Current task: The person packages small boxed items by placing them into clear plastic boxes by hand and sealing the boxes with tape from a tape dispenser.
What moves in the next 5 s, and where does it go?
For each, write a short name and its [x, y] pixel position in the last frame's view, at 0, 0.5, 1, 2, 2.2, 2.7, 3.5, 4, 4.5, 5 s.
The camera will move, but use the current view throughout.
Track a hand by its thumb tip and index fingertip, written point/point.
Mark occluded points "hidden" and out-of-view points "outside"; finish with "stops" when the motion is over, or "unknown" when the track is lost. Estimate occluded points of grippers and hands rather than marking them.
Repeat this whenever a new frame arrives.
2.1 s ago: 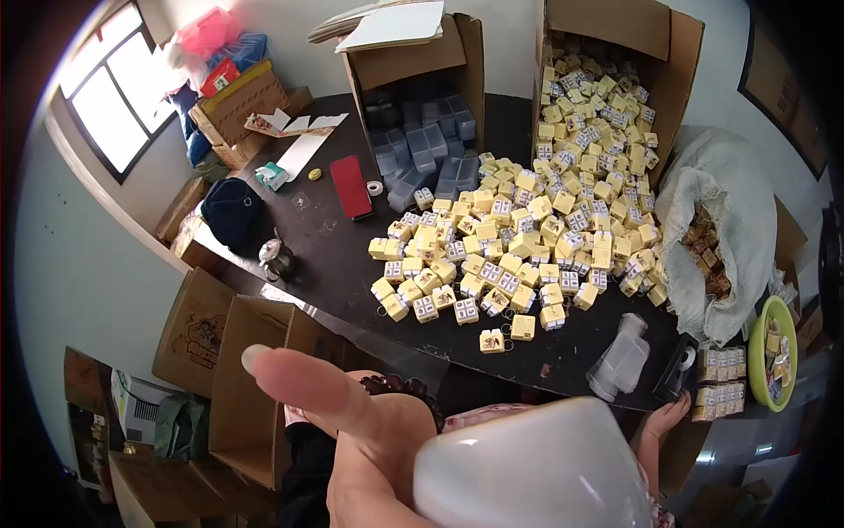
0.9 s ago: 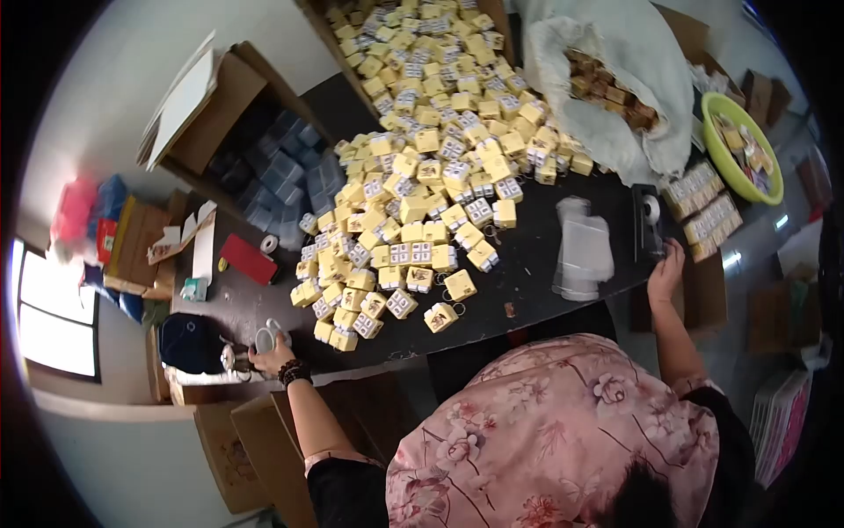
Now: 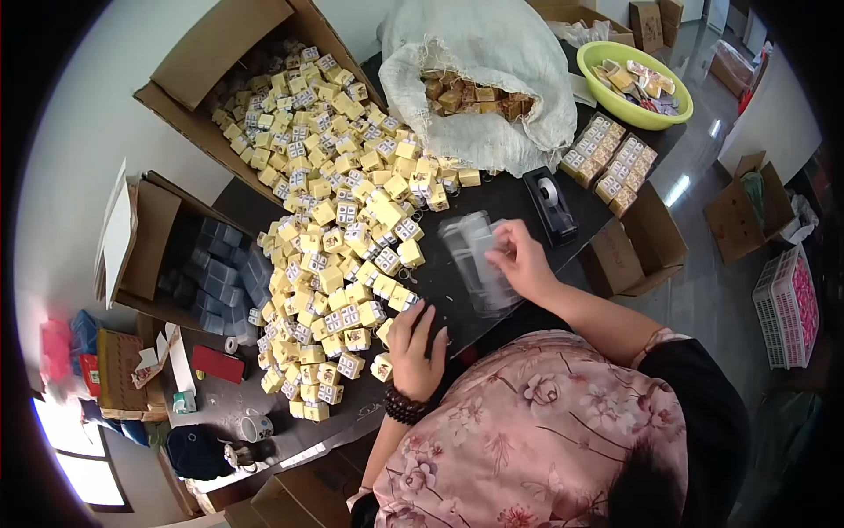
clear plastic box: [475, 253] [451, 331] [449, 334] [459, 335] [450, 339] [459, 357] [399, 317] [393, 319] [384, 302] [375, 306]
small yellow carton with barcode: hidden hidden hidden hidden hidden hidden hidden [487, 101] [460, 131] [403, 324]
left hand: [441, 331]/[430, 309] [445, 340]/[438, 333] [430, 334]/[430, 333] [447, 355]/[439, 353] [447, 370]/[439, 368] [441, 382]/[449, 380] [394, 341]/[387, 322] [383, 340]/[377, 322] [395, 319]/[371, 296] [414, 333]/[358, 300]
right hand: [490, 255]/[496, 234] [453, 324]/[442, 307] [452, 319]/[435, 340] [467, 342]/[446, 336] [461, 356]/[436, 339] [420, 283]/[412, 258] [446, 231]/[433, 216] [489, 109]/[493, 96] [465, 128]/[465, 115] [416, 342]/[384, 306]

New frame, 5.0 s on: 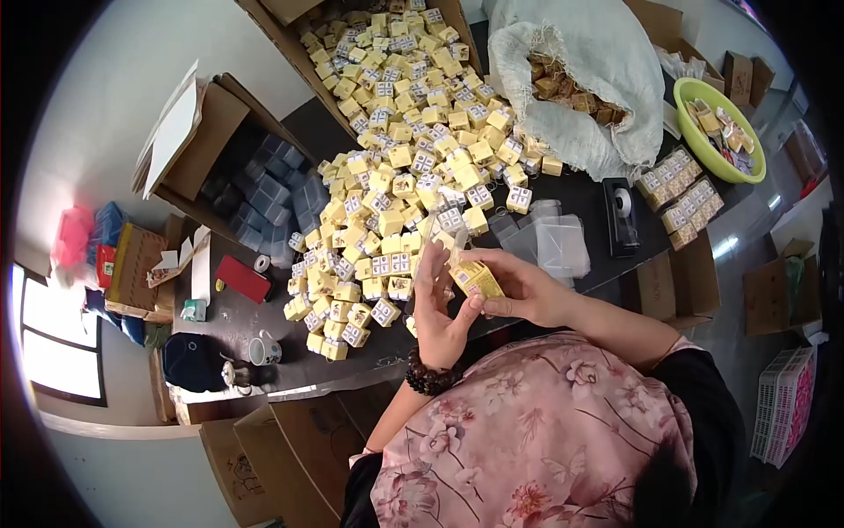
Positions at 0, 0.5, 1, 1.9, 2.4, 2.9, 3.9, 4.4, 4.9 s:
clear plastic box: [446, 257] [460, 270] [494, 258] [498, 264] [487, 298] [483, 304] [459, 294] [460, 286] [471, 301]
yellow keychain toy with white buttons: [518, 199] [518, 199] [518, 199] [518, 199] [518, 199] [518, 199] [499, 258] [463, 284] [473, 295]
small yellow carton with barcode: [476, 281] [503, 289] [538, 228] [507, 245] [483, 284] [484, 287] [456, 302] [455, 301] [468, 313]
left hand: [480, 295]/[432, 247] [496, 304]/[436, 246] [477, 289]/[468, 254] [495, 323]/[502, 306] [485, 303]/[473, 270] [483, 302]/[464, 267] [471, 317]/[451, 285] [470, 296]/[448, 259] [492, 318]/[463, 270]
right hand: [484, 303]/[462, 259] [508, 311]/[493, 271] [537, 235]/[534, 191] [514, 255]/[526, 221] [496, 276]/[498, 271] [491, 275]/[483, 270] [522, 247]/[500, 231] [495, 291]/[488, 280] [499, 301]/[490, 292]

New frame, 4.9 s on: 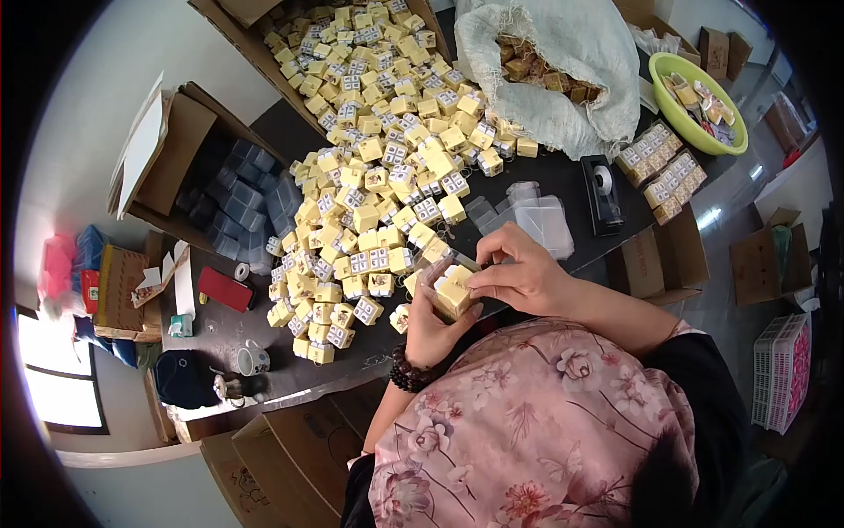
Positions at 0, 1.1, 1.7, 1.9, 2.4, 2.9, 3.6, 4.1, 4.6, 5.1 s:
clear plastic box: [452, 293] [476, 312] [486, 311] [508, 309] [594, 244] [595, 239] [592, 236] [590, 213] [595, 220] [620, 230]
yellow keychain toy with white buttons: [454, 286] [471, 298] [484, 298] [510, 298] [599, 237] [601, 232] [596, 227] [585, 202] [590, 209] [617, 216]
small yellow carton with barcode: [450, 306] [484, 330] [490, 327] [510, 325] [589, 257] [591, 254] [592, 250] [600, 227] [605, 235] [622, 249]
left hand: [476, 309]/[442, 262] [467, 315]/[475, 271] [493, 315]/[486, 280] [494, 283]/[504, 270] [602, 218]/[607, 215] [602, 224]/[600, 214] [595, 205]/[602, 210] [566, 182]/[595, 193] [565, 191]/[601, 202] [575, 208]/[580, 206]
right hand: [480, 292]/[470, 284] [479, 292]/[486, 284] [491, 285]/[481, 281] [518, 297]/[497, 280] [623, 213]/[620, 213] [636, 237]/[634, 243] [618, 213]/[614, 213] [616, 238]/[612, 242] [614, 246]/[613, 260] [637, 229]/[625, 220]

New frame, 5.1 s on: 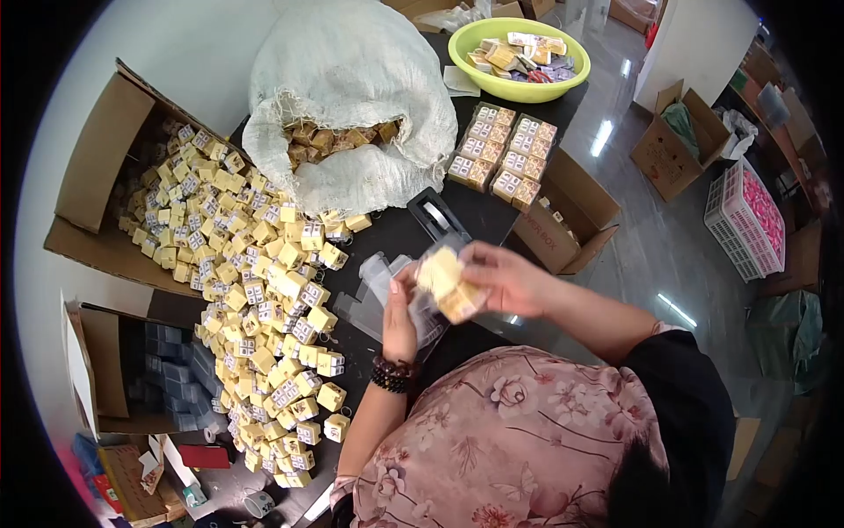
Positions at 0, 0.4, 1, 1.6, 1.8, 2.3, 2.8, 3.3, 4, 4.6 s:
clear plastic box: [450, 282] [492, 108] stops
clear plastic box: [361, 315] [367, 323] [365, 319] [358, 351] [369, 375] [397, 387] [307, 365] [309, 387] [323, 385] [312, 383]
yellow keychain toy with white buttons: [440, 271] [487, 106] stops
small yellow carton with barcode: [460, 302] [487, 196] [505, 111] stops
small yellow carton with barcode: hidden hidden hidden hidden hidden hidden [312, 287] [317, 397] [316, 370] [308, 373]
left hand: [401, 281]/[414, 266] [403, 342]/[356, 307] [396, 339]/[345, 315] [356, 362]/[340, 362] [377, 394]/[366, 393] [384, 415]/[394, 403] [317, 393]/[284, 359] [318, 407]/[281, 380] [323, 413]/[310, 391] [316, 416]/[299, 398]
right hand: [469, 270]/[456, 264] [497, 111]/[495, 96] [389, 315]/[380, 289] [369, 348]/[359, 342] [374, 378]/[366, 376] [335, 185]/[328, 170] [326, 289]/[304, 264] [331, 420]/[304, 389] [333, 375]/[297, 344] [327, 372]/[301, 349]

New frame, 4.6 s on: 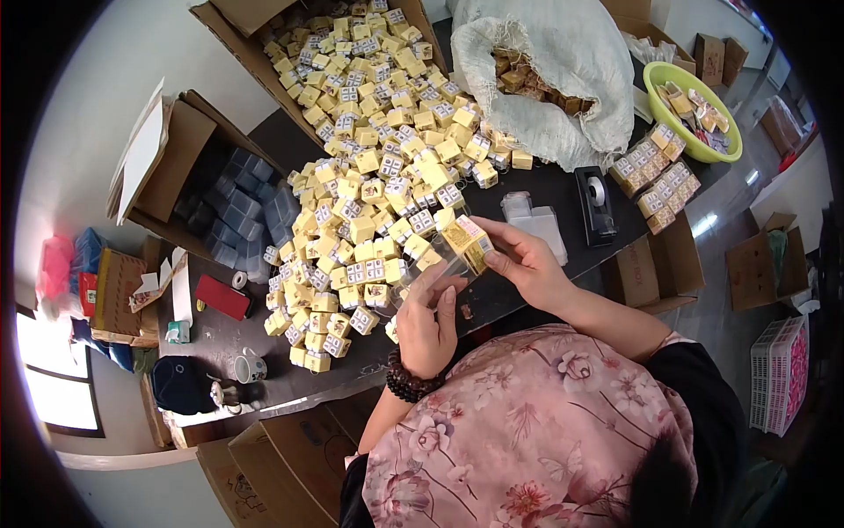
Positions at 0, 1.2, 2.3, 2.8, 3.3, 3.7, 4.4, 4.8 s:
clear plastic box: [446, 261] [455, 302] [457, 308] [453, 307] [438, 299] [417, 299] [442, 293] [439, 288]
small yellow carton with barcode: [468, 244] [452, 287] [457, 298] [453, 298] [433, 285] [387, 296] [442, 306] [439, 300]
yellow keychain toy with white buttons: [444, 219] [444, 219] [444, 219] [444, 219] [444, 219] [450, 221] [479, 254] [466, 277]
left hand: [450, 289]/[443, 264] [456, 301]/[428, 274] [463, 313]/[435, 277] [459, 312]/[437, 276] [432, 293]/[421, 276] [384, 299]/[374, 293] [457, 313]/[424, 279] [453, 302]/[425, 267]
right hand: [487, 253]/[471, 220] [466, 284]/[464, 272] [456, 282]/[454, 282] [457, 281]/[455, 284] [450, 270]/[435, 259] [451, 234]/[444, 206] [490, 249]/[471, 232] [476, 279]/[468, 258]

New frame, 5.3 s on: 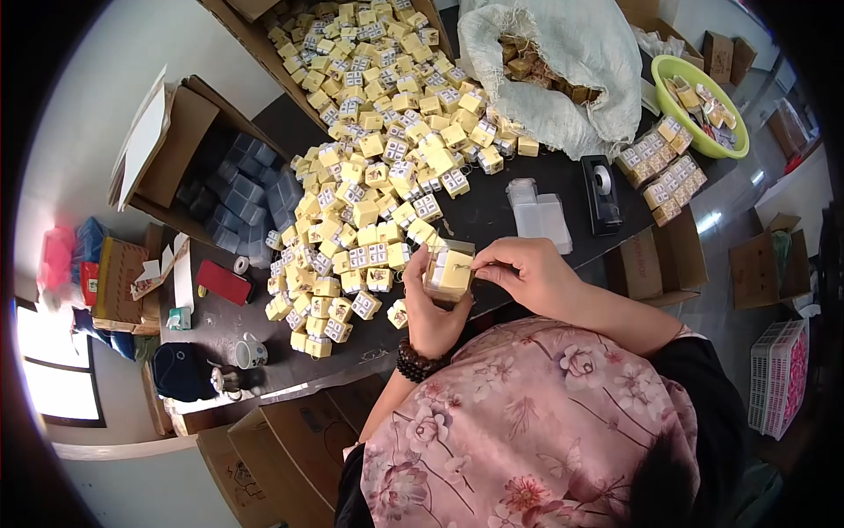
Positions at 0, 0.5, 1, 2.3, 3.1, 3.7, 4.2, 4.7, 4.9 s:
clear plastic box: [447, 271] [461, 283] [480, 307] [566, 261] [590, 235] [590, 238] [587, 227] [583, 215] [579, 230]
small yellow carton with barcode: [451, 291] [459, 299] [489, 321] [563, 280] [585, 251] [587, 254] [591, 243] [593, 233] [586, 247]
yellow keychain toy with white buttons: [450, 269] [462, 276] [473, 297] [576, 249] [601, 226] [598, 226] [592, 214] [585, 202] [582, 216]
left hand: [465, 288]/[422, 249] [485, 301]/[450, 251] [444, 272]/[480, 261] [567, 225]/[581, 229] [598, 214]/[597, 204] [592, 204]/[602, 209] [579, 195]/[603, 209] [558, 185]/[589, 189] [562, 198]/[598, 208]
right hand: [483, 269]/[484, 263] [471, 277]/[474, 269] [479, 300]/[469, 277] [614, 225]/[612, 210] [628, 233]/[624, 242] [622, 216]/[628, 225] [610, 233]/[610, 238] [603, 238]/[603, 251] [591, 258]/[607, 261]

